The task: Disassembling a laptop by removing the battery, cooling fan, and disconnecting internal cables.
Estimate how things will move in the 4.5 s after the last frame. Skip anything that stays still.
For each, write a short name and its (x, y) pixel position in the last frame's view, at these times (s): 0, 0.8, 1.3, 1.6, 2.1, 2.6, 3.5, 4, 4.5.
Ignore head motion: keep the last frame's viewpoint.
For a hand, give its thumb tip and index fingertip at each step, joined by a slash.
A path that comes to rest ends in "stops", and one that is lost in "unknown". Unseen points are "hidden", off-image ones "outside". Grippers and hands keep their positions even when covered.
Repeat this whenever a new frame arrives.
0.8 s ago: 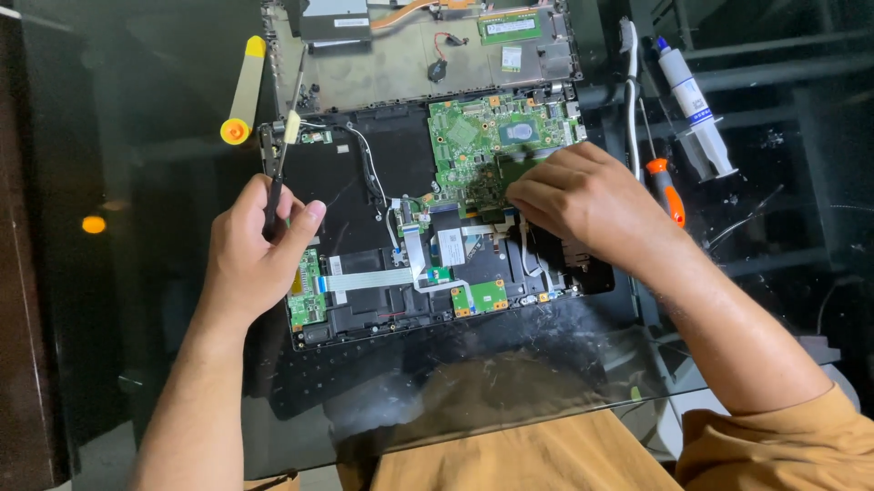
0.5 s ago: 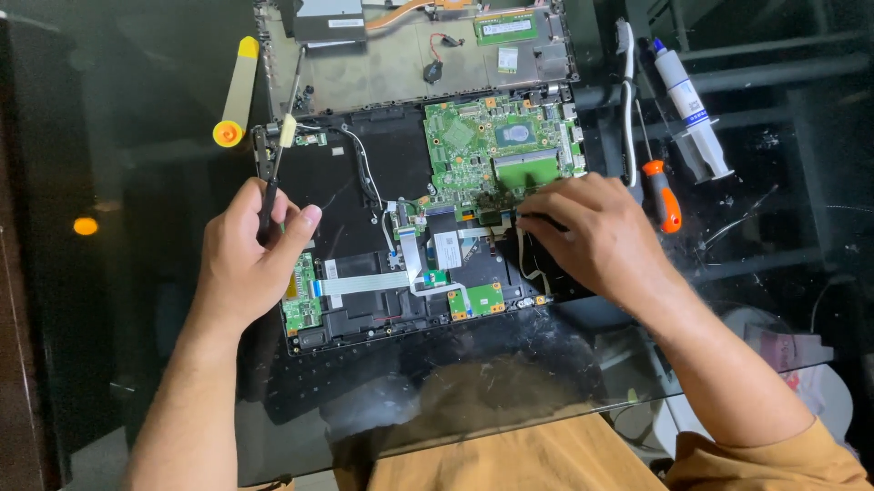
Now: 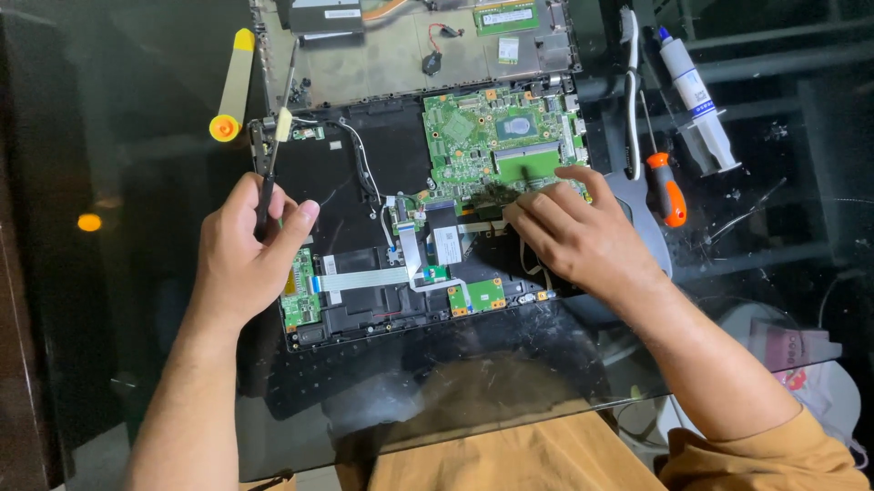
right hand: (516, 208)/(521, 214) (517, 207)/(527, 212) (543, 195)/(543, 192) (536, 222)/(541, 214) (529, 253)/(528, 250) (530, 288)/(539, 261) (560, 223)/(561, 216) (528, 221)/(544, 221) (533, 220)/(543, 225)

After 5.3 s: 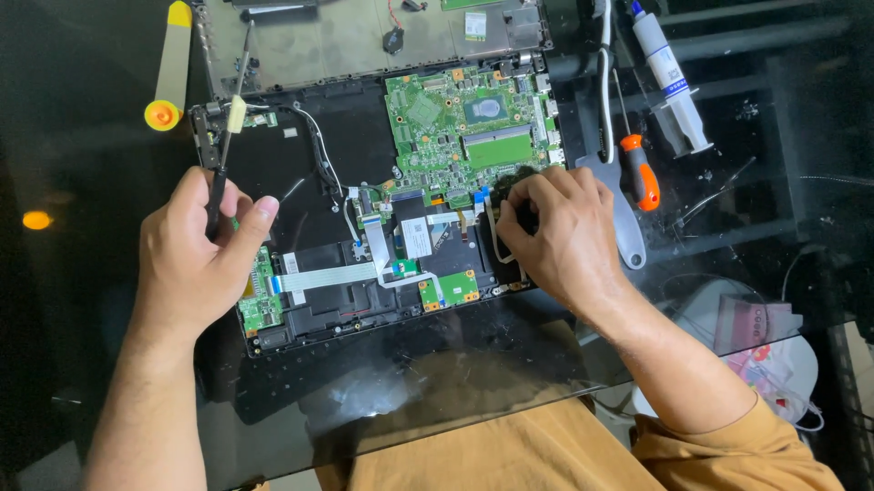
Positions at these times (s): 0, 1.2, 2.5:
black-handled screwdriver with a pale yellow band: (229, 135) (249, 141) (316, 157)
thin white bent ribbon cable with a blue tab: (496, 243) (492, 221) (495, 240)
left hand: (270, 207)/(233, 219) (281, 210)/(240, 220) (288, 195)/(275, 192)
right hand: (506, 208)/(518, 207) (511, 204)/(518, 212) (526, 196)/(538, 196)

